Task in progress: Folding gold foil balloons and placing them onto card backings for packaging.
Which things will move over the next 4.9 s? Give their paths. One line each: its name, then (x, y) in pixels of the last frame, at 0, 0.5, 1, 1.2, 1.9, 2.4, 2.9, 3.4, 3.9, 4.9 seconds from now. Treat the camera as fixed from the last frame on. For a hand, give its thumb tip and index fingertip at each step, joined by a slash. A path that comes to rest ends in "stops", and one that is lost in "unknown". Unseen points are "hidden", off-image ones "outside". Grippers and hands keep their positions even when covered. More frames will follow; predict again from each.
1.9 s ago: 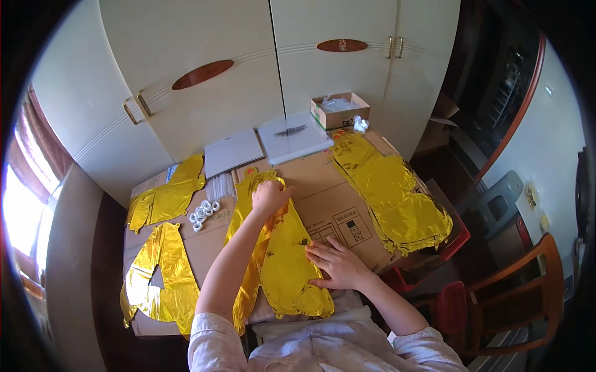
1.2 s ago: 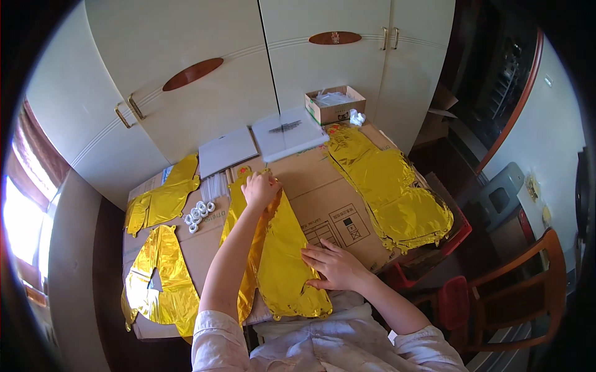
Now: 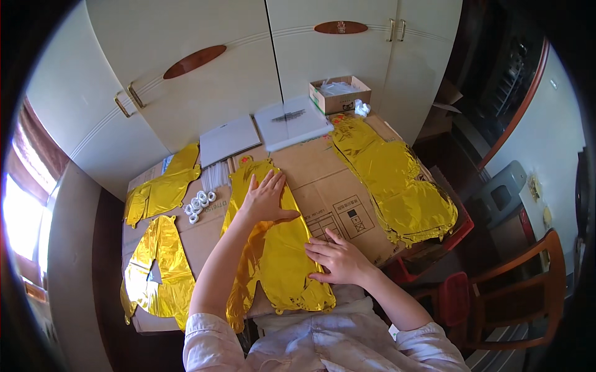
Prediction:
gold foil balloon: (276, 242) (276, 243) (276, 242) (275, 244) (275, 244) (275, 244) (276, 244) (276, 242) (282, 247) (288, 246)
right hand: (311, 276)/(310, 253) (318, 248)/(311, 239) (288, 188)/(288, 181) (290, 196)/(290, 185) (309, 235)/(296, 194) (320, 254)/(301, 205) (323, 259)/(303, 209) (323, 261)/(307, 218) (327, 247)/(323, 213) unknown

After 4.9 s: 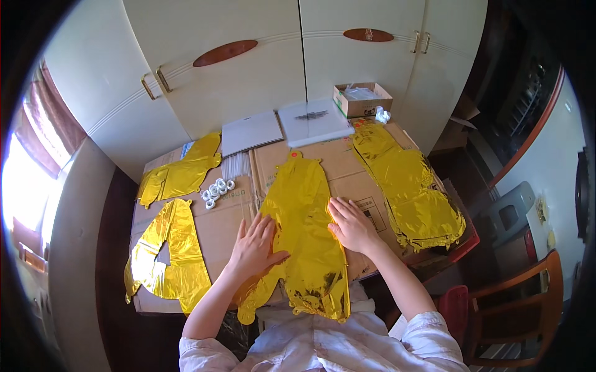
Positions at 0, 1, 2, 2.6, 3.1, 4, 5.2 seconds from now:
left hand: (284, 254)/(268, 221) (243, 290)/(225, 287) (326, 280)/(315, 277) (283, 231)/(275, 202) (304, 273)/(295, 240) (312, 285)/(305, 253) (296, 255)/(286, 221)

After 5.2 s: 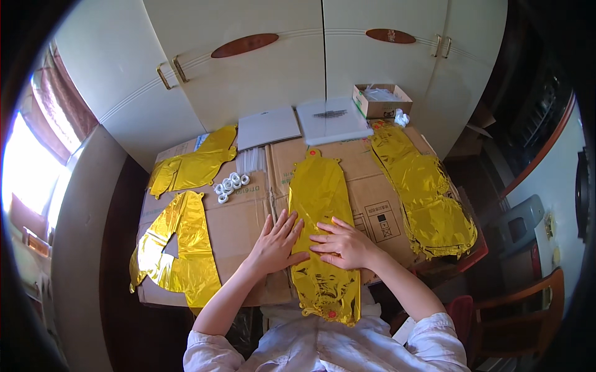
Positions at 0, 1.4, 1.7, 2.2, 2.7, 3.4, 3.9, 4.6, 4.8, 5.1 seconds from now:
left hand: (308, 256)/(299, 221) (299, 231)/(292, 198) (300, 228)/(295, 195) unknown
right hand: (322, 259)/(314, 249) (324, 255)/(324, 249) (324, 257)/(325, 250) (324, 258)/(326, 251) (325, 259)/(325, 250) (308, 269)/(296, 259) (306, 286)/(291, 276) (305, 284)/(290, 267) (319, 263)/(307, 245) (325, 260)/(312, 249)

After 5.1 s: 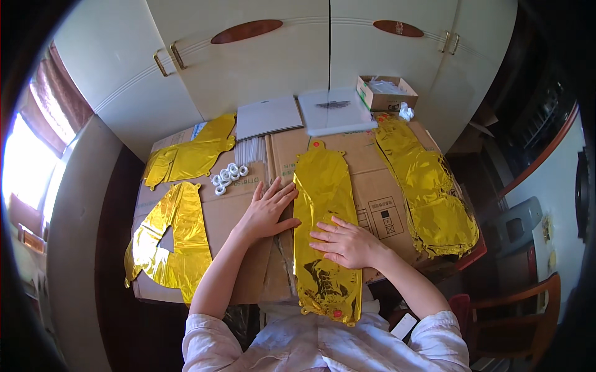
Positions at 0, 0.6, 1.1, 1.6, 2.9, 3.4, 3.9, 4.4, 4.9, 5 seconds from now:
left hand: (298, 223)/(293, 190) (298, 217)/(295, 184) (293, 209)/(295, 189) (291, 213)/(296, 198) (296, 224)/(298, 170) unknown
right hand: (325, 257)/(312, 245) (325, 256)/(313, 245) (325, 257)/(313, 246) (324, 257)/(313, 246) (320, 249)/(310, 236) (305, 245)/(296, 234) (306, 266)/(295, 255) (308, 281)/(294, 272) stops

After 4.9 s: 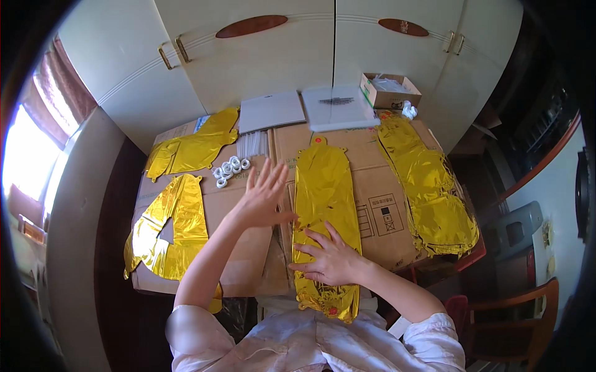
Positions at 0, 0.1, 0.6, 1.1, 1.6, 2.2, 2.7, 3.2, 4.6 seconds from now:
left hand: (295, 220)/(284, 167) (297, 231)/(288, 177) (298, 196)/(278, 151) (299, 170)/(272, 137) (303, 236)/(309, 206) (301, 212)/(304, 182) (306, 220)/(307, 189) (305, 214)/(296, 181) (302, 214)/(296, 180)
right hand: (305, 277)/(293, 267) (307, 277)/(292, 267) (307, 278)/(292, 269) (308, 278)/(294, 268) (321, 269)/(305, 253) (315, 218)/(310, 197) (314, 224)/(308, 206) (312, 224)/(308, 210) (311, 230)/(306, 208)

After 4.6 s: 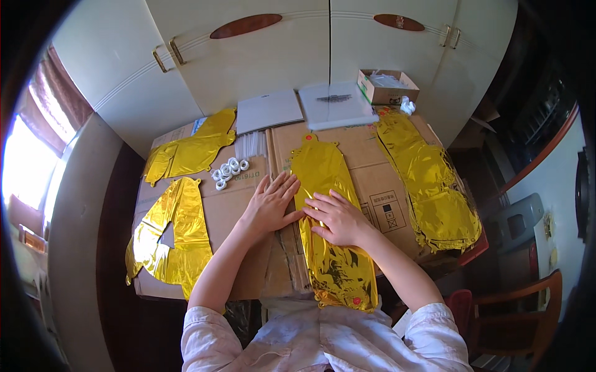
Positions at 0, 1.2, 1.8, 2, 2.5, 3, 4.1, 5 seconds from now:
left hand: (302, 214)/(295, 180) (297, 207)/(285, 166) (289, 175)/(278, 155) (286, 172)/(275, 153) (299, 208)/(301, 182) (301, 210)/(301, 182) (305, 215)/(291, 169) (297, 292)/(300, 255)
right hand: (312, 230)/(306, 208) (314, 241)/(302, 230) (315, 243)/(302, 236) unknown

